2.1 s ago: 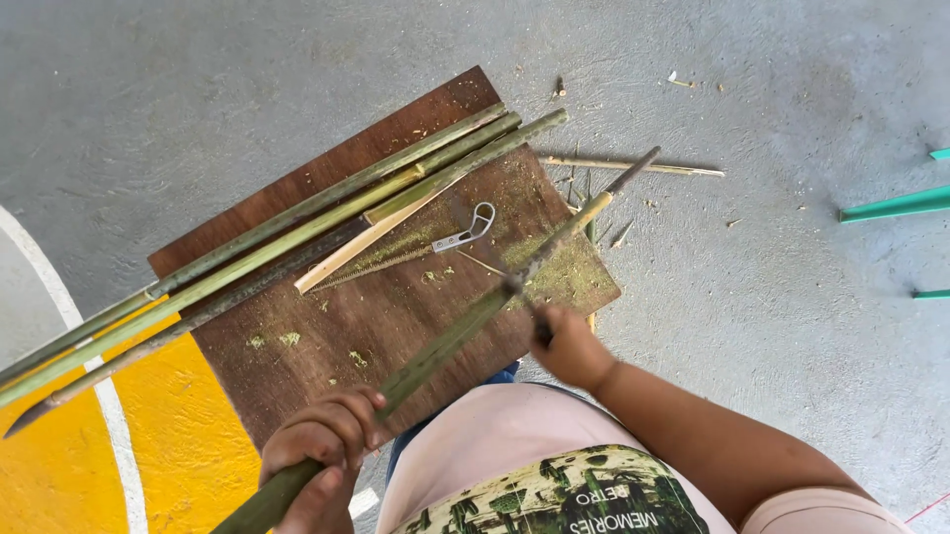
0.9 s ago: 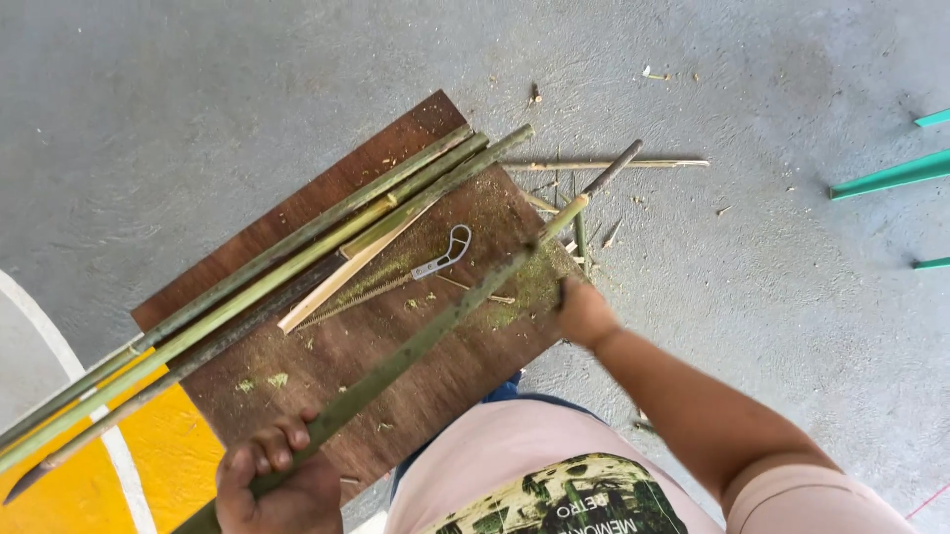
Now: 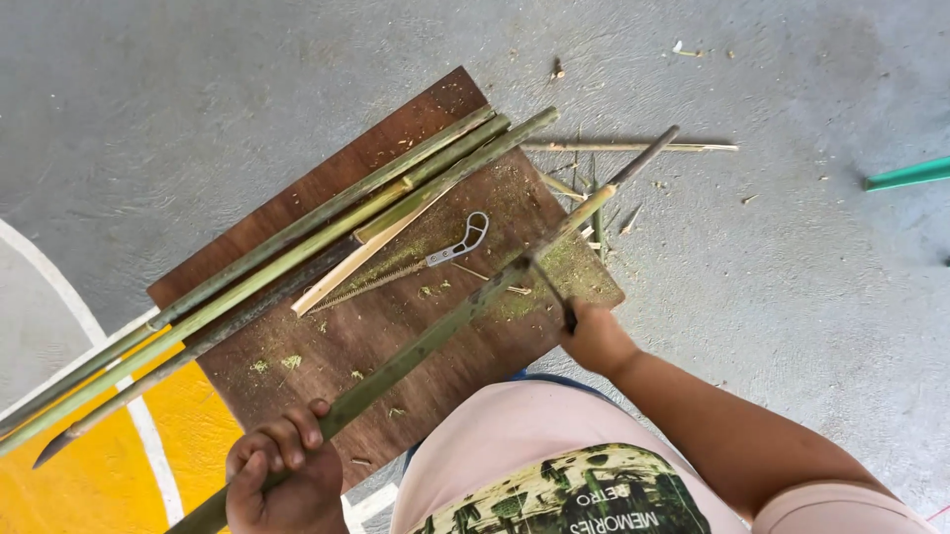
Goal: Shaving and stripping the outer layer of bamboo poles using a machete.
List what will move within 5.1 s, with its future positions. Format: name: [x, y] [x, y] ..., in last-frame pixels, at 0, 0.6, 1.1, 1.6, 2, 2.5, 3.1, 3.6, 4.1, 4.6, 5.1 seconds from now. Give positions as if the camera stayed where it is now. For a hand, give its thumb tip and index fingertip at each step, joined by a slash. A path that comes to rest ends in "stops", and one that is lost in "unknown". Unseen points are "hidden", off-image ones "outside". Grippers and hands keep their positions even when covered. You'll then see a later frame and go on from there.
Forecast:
green bamboo pole: [427, 341] [427, 348] [434, 342] [424, 350] [432, 356] [422, 361] [430, 360] [416, 348] [413, 334] [418, 341] [414, 330]
machete: [545, 277] [574, 245] [587, 235] [558, 257] [563, 253] [533, 275] [562, 237] [562, 210] [521, 262] [563, 229] [525, 261]
left hand: [257, 468]/[282, 480] [253, 470]/[280, 479] [261, 473]/[288, 478] [268, 471]/[295, 478] [282, 481]/[304, 481] [284, 490]/[309, 491] [288, 484]/[307, 485] [309, 459]/[268, 456] [290, 460]/[253, 450] [289, 460]/[255, 443] [282, 457]/[253, 440]
right hand: [571, 320]/[577, 311] [574, 296]/[585, 288] [584, 293]/[597, 288] [573, 307]/[581, 303] [576, 300]/[584, 291] [557, 316]/[565, 308] [564, 295]/[572, 288] [570, 289]/[577, 283] [556, 300]/[560, 290] [578, 290]/[584, 279] [562, 308]/[564, 299]

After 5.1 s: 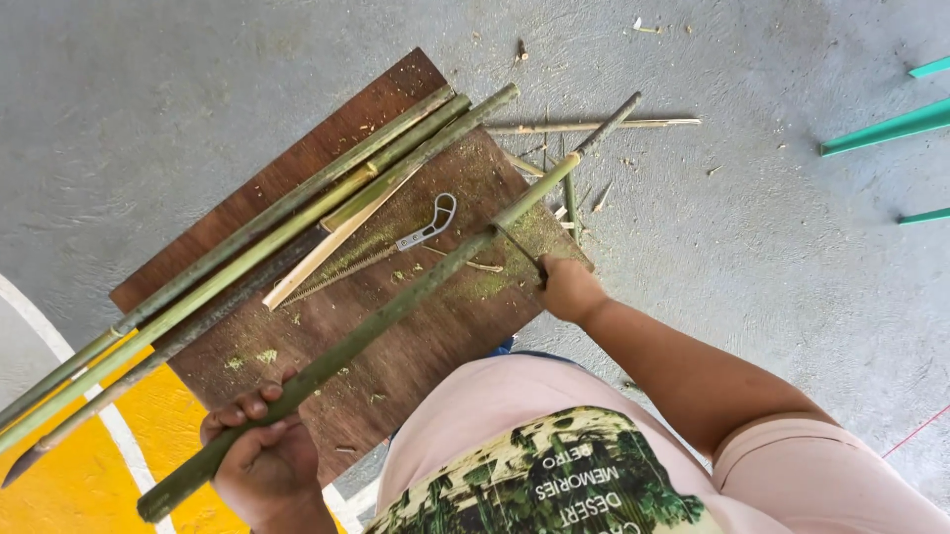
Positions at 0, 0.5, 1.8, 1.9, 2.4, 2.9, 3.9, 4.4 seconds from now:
green bamboo pole: [399, 306] [397, 312] [410, 294] [411, 292] [390, 311] [407, 323] [415, 309] [392, 312]
machete: [509, 237] [548, 189] [490, 251] [494, 243] [584, 211] [469, 250] [521, 237] [536, 210]
left hand: [274, 435]/[243, 418] [274, 437]/[239, 422] [283, 431]/[245, 416] [281, 429]/[246, 413] [283, 419]/[250, 409] [180, 532]/[225, 517] [225, 518]/[233, 506] [157, 509]/[202, 506]
right hand: [548, 281]/[549, 273] [557, 259]/[567, 254] [525, 291]/[526, 287] [528, 281]/[532, 279] [574, 270]/[574, 261] [501, 313]/[504, 287] [524, 301]/[528, 296] [534, 276]/[535, 271]

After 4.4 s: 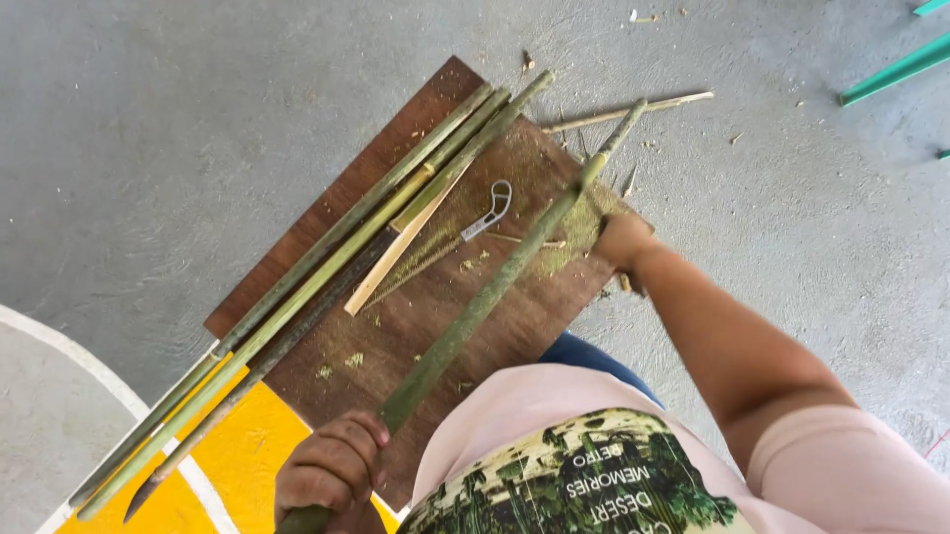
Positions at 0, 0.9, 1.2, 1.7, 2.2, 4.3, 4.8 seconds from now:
green bamboo pole: [481, 306] [477, 292] [453, 287] [440, 293] [438, 297] [904, 81] [895, 69]
machete: [585, 194] [587, 199] [497, 254] [501, 249] [533, 224] outside outside
left hand: [312, 509]/[342, 507] [299, 495]/[307, 500] [230, 477]/[277, 476] [227, 457]/[259, 462] [241, 439]/[262, 449] [279, 378]/[339, 366] [258, 386]/[309, 378]
right hand: [592, 260]/[592, 255] [598, 266]/[596, 261] [556, 304]/[553, 299] [553, 289]/[546, 284] [562, 266]/[555, 259] outside unknown

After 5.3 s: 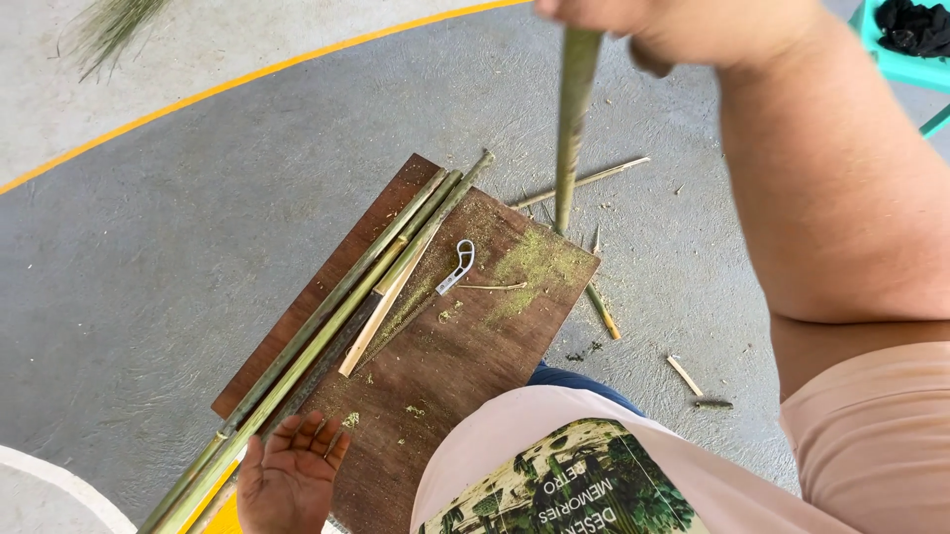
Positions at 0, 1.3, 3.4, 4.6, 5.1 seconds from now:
green bamboo pole: [579, 67] [377, 393] [383, 406] [383, 355] [376, 384]
machete: [650, 53] [489, 135] [508, 286] [528, 255] [493, 288]
left hand: [245, 438]/[295, 423] [299, 460]/[322, 451] [262, 495]/[264, 519] [187, 448]/[221, 456] [245, 466]/[252, 486]
right hand: outside/[557, 8] [518, 221]/[524, 194] [523, 319]/[532, 313] [538, 306]/[539, 303] [520, 322]/[526, 318]

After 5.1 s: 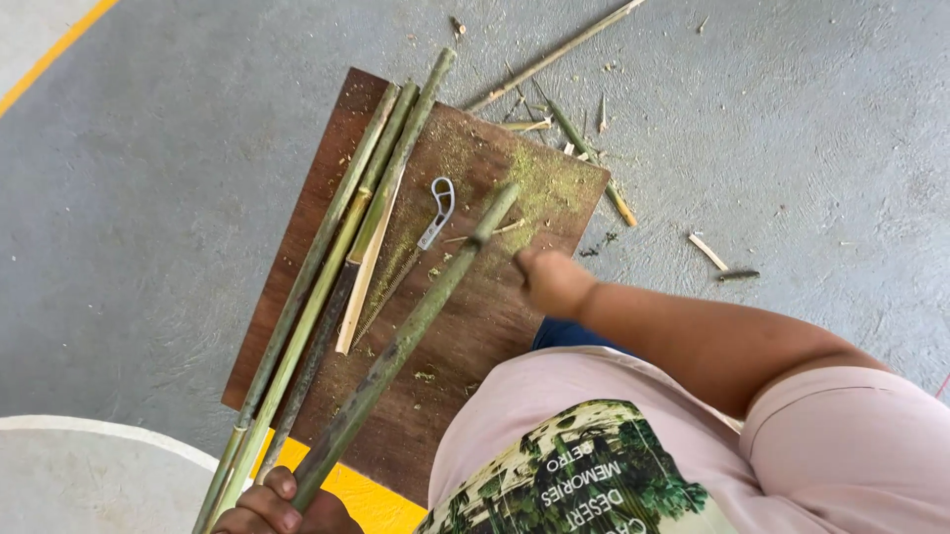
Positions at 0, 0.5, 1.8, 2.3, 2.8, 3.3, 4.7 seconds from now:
machete: [487, 243] [502, 225] [512, 213] [477, 248] [480, 241] [524, 194] [450, 243]
left hand: [263, 495]/[276, 507] [270, 502]/[279, 513] [282, 516]/[280, 522] [251, 524]/[276, 533] [200, 529]/[238, 527] outside/[270, 530] outside/[269, 531]
right hand: [523, 280]/[529, 270] [528, 261]/[533, 251] [534, 265]/[529, 250] [510, 277]/[516, 267] [521, 271]/[520, 263] [550, 243]/[545, 234] [512, 271]/[492, 258]

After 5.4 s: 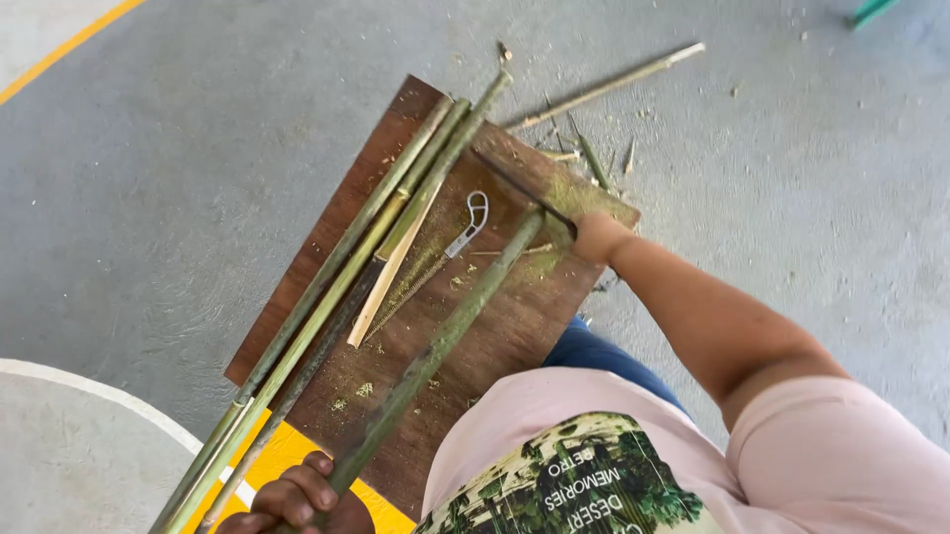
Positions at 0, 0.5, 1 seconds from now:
green bamboo pole: [404, 392] [390, 413] [376, 435]
machete: [537, 199] [562, 211] [533, 276]
right hand: [572, 248]/[575, 237] [567, 247]/[567, 226] [565, 311]/[575, 297]

